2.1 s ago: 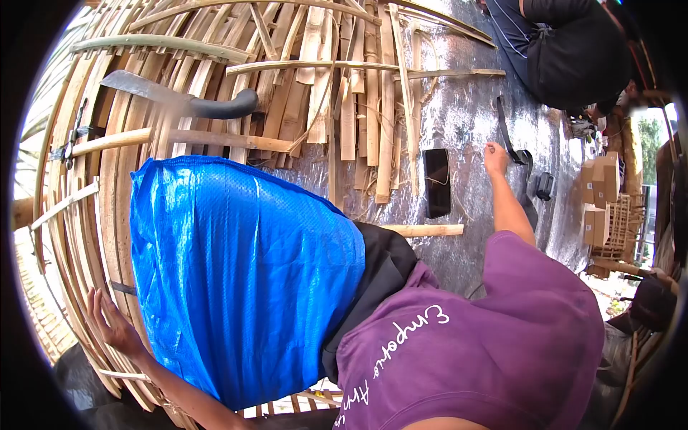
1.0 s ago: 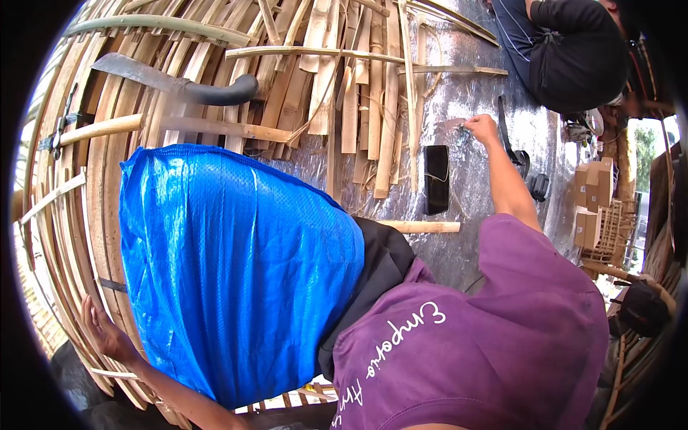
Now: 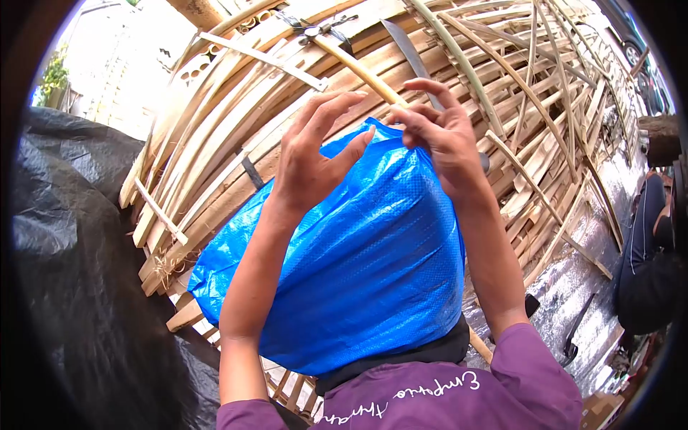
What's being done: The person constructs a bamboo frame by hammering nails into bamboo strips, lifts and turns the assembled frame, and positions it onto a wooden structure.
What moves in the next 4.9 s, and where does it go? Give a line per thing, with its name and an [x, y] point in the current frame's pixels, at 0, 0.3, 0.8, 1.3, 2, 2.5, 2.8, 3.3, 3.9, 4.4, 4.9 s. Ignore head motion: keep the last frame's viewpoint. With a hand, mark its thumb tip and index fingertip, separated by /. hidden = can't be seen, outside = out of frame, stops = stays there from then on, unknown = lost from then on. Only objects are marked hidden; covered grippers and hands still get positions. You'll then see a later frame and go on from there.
wooden-handled hammer: [355, 67] [355, 67] [355, 67] [355, 67] [354, 62] [355, 63] [354, 62] [355, 61] [354, 62] [345, 44] [313, 68]
small metal nail: [391, 112] [332, 105] [345, 124] [294, 99] [286, 57] [286, 60] [281, 62] stops
left hand: [368, 135]/[362, 99] [331, 120]/[328, 100] [332, 140]/[342, 129] [282, 100]/[271, 83] [288, 52]/[282, 57] [288, 56]/[283, 57] [283, 59]/[279, 61] [284, 61]/[280, 59] [285, 63]/[281, 65] [287, 63]/[269, 59] [287, 63]/[265, 64]
right hand: [400, 111]/[404, 87] [342, 96]/[338, 86] [347, 123]/[332, 114] [362, 117]/[355, 114] [371, 72]/[372, 65] [367, 74]/[370, 68] [371, 73]/[370, 69] [370, 74]/[371, 68] [371, 74]/[369, 67] [362, 62]/[365, 56] [329, 81]/[335, 81]

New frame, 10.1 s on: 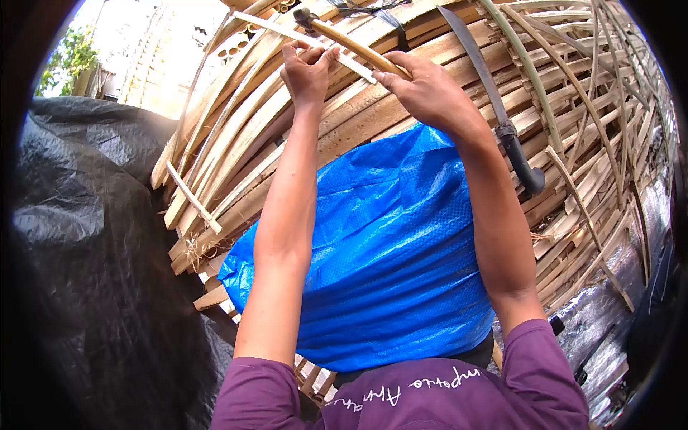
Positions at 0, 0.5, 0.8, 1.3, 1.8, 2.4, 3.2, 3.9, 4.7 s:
wooden-handled hammer: [359, 49] [369, 51] [371, 50] [359, 53] [355, 47] [363, 50] [357, 48] [360, 45] [373, 48]
left hand: [335, 48]/[309, 47] [345, 57]/[317, 41] [335, 68]/[319, 47] stops
right hand: [380, 74]/[385, 71] [386, 71]/[391, 68] [389, 69]/[391, 68] [379, 73]/[385, 71] [376, 73]/[379, 63] [385, 71]/[386, 61] [375, 75]/[375, 65] [384, 74]/[380, 66] [384, 72]/[380, 58]

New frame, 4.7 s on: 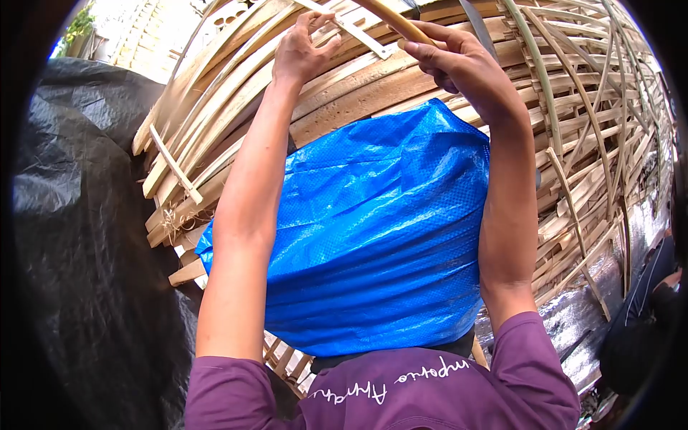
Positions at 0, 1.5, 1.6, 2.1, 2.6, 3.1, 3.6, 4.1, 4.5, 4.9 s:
wooden-handled hammer: [396, 19] [406, 15] [405, 14] [408, 10] [391, 32] [389, 39] [394, 24] [404, 10] [407, 12] [401, 13]
bamboo strip frame: [230, 75] [241, 66] [241, 65] [241, 66] [233, 72] [233, 79] [226, 83] [227, 86] stops
left hand: [340, 40]/[322, 16] [339, 51]/[327, 30] [339, 49]/[328, 23] [340, 48]/[341, 20] [337, 51]/[339, 23] [335, 49]/[335, 20] stops
right hand: [405, 45]/[399, 31] [418, 41]/[422, 29] [418, 41]/[422, 30] [421, 37]/[426, 28] [416, 59]/[419, 55] [412, 62]/[424, 62] [412, 45]/[419, 41] [389, 12]/[394, 9] [400, 25]/[403, 18] [394, 23]/[393, 13]

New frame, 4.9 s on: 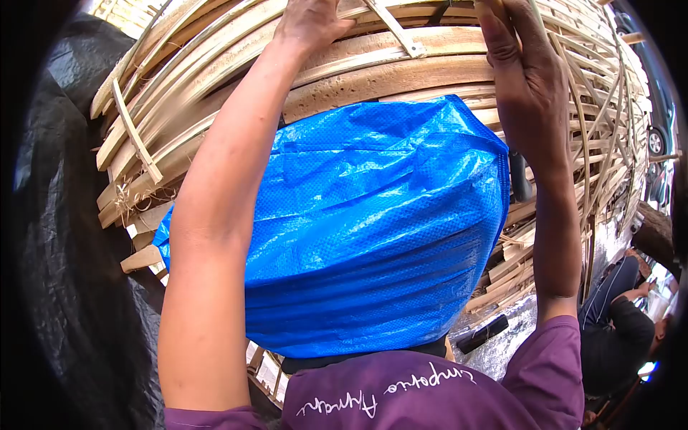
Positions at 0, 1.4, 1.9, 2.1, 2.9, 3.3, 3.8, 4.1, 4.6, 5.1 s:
wooden-handled hammer: [495, 9] [429, 18] [470, 19] [416, 35] [472, 41] [451, 42] [434, 40] [463, 38] [499, 63] [498, 69]
bamboo strip frame: [212, 43] [211, 43] [210, 43] [211, 41] [228, 30] [227, 25] [218, 31] [219, 31] [236, 30] [252, 29]
left hand: [349, 19]/outside [349, 15]/outside [349, 18]/outside [351, 18]/outside [351, 22]/outside [350, 23]/outside [351, 21]/outside [353, 18]/outside [388, 44]/[387, 7] [397, 37]/[397, 1]
right hand: [489, 16]/[480, 4] [450, 51]/[454, 52] [474, 47]/[476, 49] [442, 64]/[448, 63] [484, 89]/[485, 81] [467, 87]/[466, 83] [455, 81]/[454, 77] [476, 80]/[471, 76] [511, 111]/[501, 103] [512, 115]/[506, 105]

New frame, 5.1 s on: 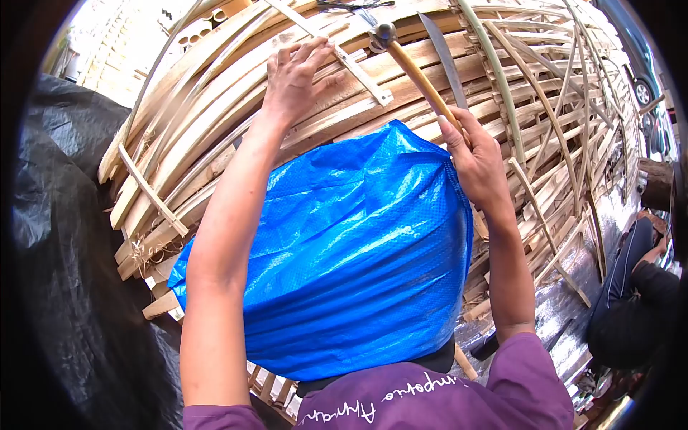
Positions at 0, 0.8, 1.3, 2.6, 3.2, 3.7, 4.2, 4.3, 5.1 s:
wooden-handled hammer: [421, 83] [407, 85] [413, 89] [428, 19] [383, 50] [469, 102] [472, 150] stops
bamboo strip frame: [217, 102] [219, 102] [217, 99] [210, 101] [205, 103] [199, 88] [96, 98] [93, 102] [171, 113]
left hand: [338, 79]/[329, 46] [327, 67]/[333, 47] [332, 73]/[330, 43] [308, 51]/[323, 30] [316, 59]/[323, 32] [298, 53]/[319, 13] unknown
right hand: [442, 122]/[442, 114] [427, 116]/[429, 110] [430, 119]/[427, 115] [411, 41]/[404, 35] [406, 73]/[412, 75] [481, 167]/[462, 159] [472, 198]/[455, 188] [472, 198]/[455, 186] [467, 202]/[454, 186]

